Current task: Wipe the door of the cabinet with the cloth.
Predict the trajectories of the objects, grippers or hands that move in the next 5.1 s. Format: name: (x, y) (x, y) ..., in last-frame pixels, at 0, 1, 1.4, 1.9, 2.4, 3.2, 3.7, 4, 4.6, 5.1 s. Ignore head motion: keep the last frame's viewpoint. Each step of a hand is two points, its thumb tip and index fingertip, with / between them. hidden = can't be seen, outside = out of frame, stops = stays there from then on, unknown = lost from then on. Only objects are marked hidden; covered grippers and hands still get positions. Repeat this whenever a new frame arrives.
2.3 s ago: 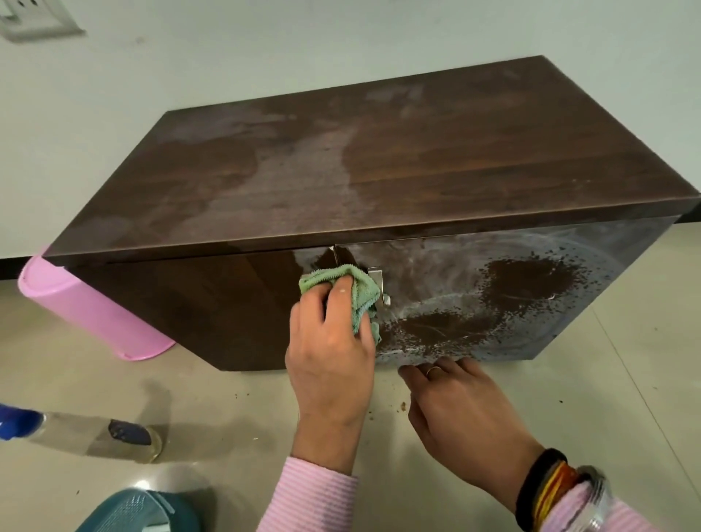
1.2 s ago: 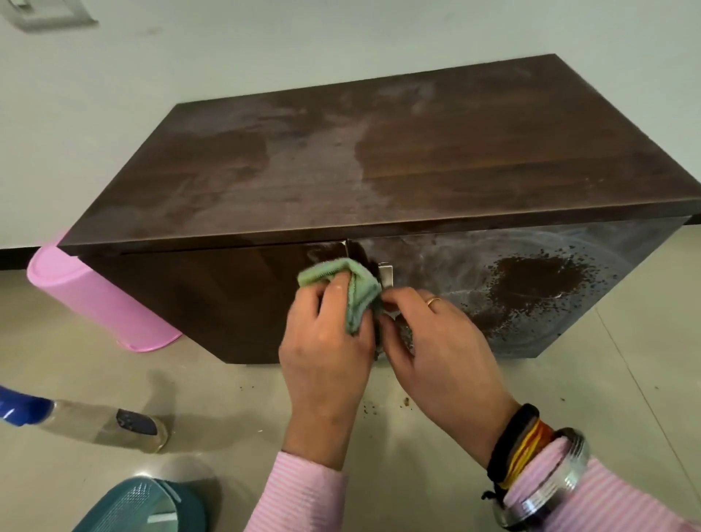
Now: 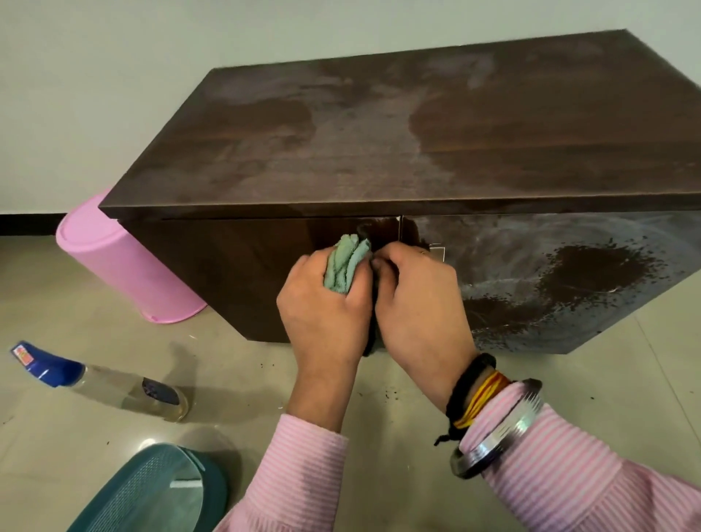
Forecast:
green cleaning cloth: (347, 263) (357, 294) (347, 290) (345, 275) (351, 297) (418, 306) (403, 298) (411, 291) (425, 292) (416, 301)
left hand: (360, 254)/(354, 249) (359, 308)/(351, 277) (357, 293)/(352, 268) (360, 263)/(361, 270) (360, 297)/(353, 273) (417, 283)/(414, 284) (404, 285)/(401, 295) (417, 274)/(409, 278) (439, 258)/(431, 281) (418, 293)/(415, 269)
right hand: (380, 256)/(368, 264) (374, 258)/(368, 268) (377, 266)/(366, 275) (383, 257)/(368, 266) (380, 268)/(365, 274) (465, 278)/(457, 284) (437, 276)/(429, 277) (441, 270)/(432, 275) (449, 272)/(434, 275) (443, 267)/(435, 269)

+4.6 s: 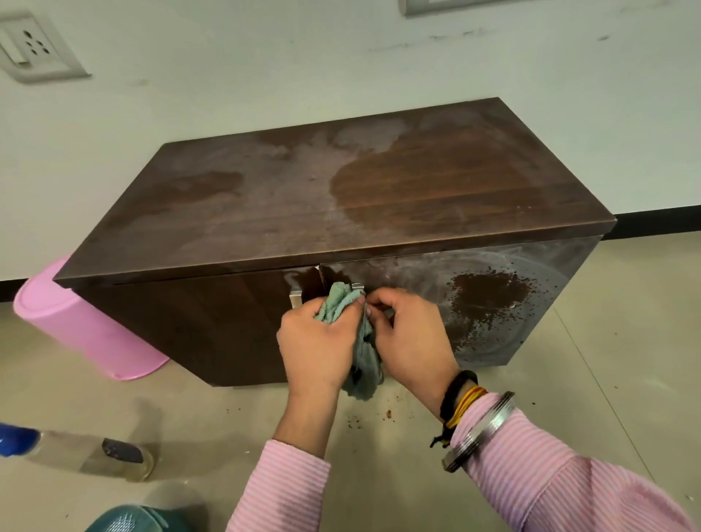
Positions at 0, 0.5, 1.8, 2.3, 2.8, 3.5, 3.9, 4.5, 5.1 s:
green cleaning cloth: (350, 324) (349, 332) (357, 335) (352, 334) (355, 343) (418, 294) (428, 311) (444, 278) (562, 249)
left hand: (359, 294)/(355, 314) (350, 324)/(344, 304) (353, 339)/(347, 313) (354, 318)/(356, 308) (351, 346)/(349, 318) (434, 326)/(426, 300) (440, 340)/(436, 315) (450, 297)/(446, 277) (569, 262)/(564, 250)
right hand: (371, 304)/(359, 308) (364, 301)/(359, 303) (367, 301)/(363, 308) (370, 300)/(365, 308) (369, 301)/(365, 310) (504, 304)/(498, 290) (490, 297)/(484, 276) (595, 270)/(603, 258) (591, 293)/(584, 263)

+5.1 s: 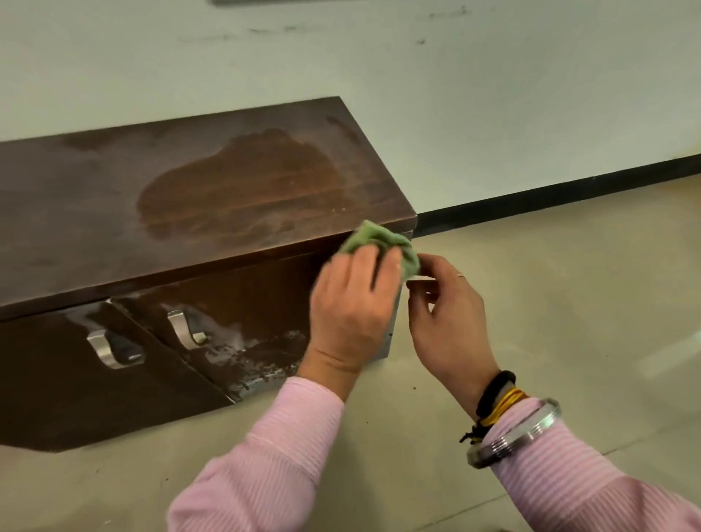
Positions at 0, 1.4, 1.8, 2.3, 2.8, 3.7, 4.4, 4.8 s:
green cleaning cloth: (380, 246) (251, 331) (272, 352) (241, 362) (249, 364) (286, 353) (350, 305) (359, 333)
left hand: (387, 258)/(383, 246) (254, 343)/(209, 316) (276, 368)/(245, 341) (241, 365)/(214, 350) (252, 365)/(234, 358) (291, 373)/(284, 356) (340, 329)/(354, 320) (348, 362)/(374, 349)
right hand: (414, 284)/(406, 256) (406, 306)/(398, 268) (405, 307)/(400, 271) (411, 311)/(407, 279) (407, 309)/(403, 276) (406, 310)/(404, 279) (418, 302)/(420, 272) (445, 296)/(447, 268)

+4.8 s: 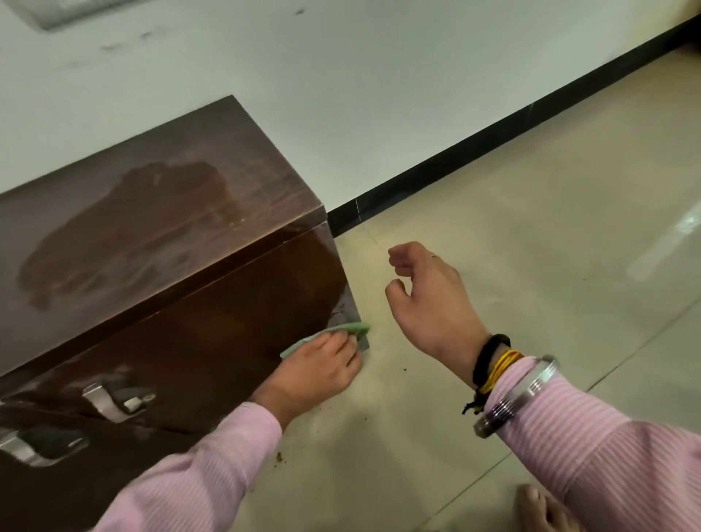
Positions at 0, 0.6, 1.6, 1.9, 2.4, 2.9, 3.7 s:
green cleaning cloth: (329, 336) (338, 305) (347, 353) (302, 366) (287, 385) (261, 391) (233, 426)
left hand: (325, 369)/(348, 347) (334, 343)/(353, 312) (354, 380)/(357, 375) (315, 390)/(325, 370) (296, 411)/(313, 391) (277, 412)/(290, 393) (242, 451)/(256, 425)
right hand: (394, 277)/(390, 247) (415, 280)/(409, 249) (402, 303)/(397, 276) (403, 301)/(396, 275) (392, 306)/(384, 284) (366, 333)/(360, 312) (349, 362)/(340, 345)

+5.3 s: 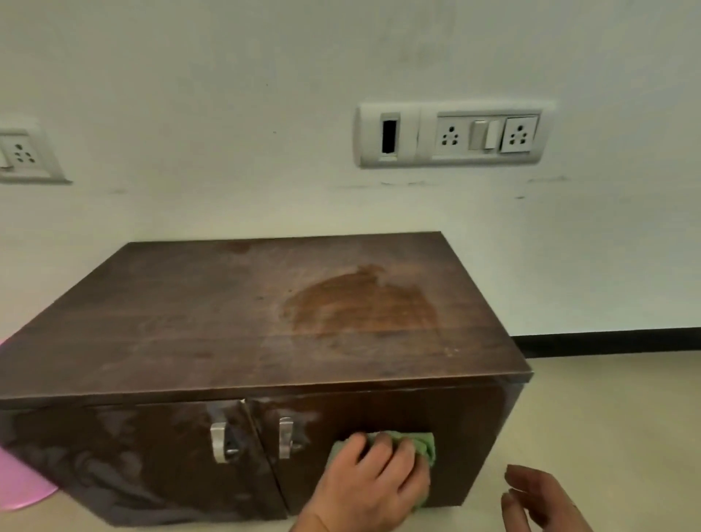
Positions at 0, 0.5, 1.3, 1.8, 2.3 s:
green cleaning cloth: (394, 452) hidden hidden outside hidden

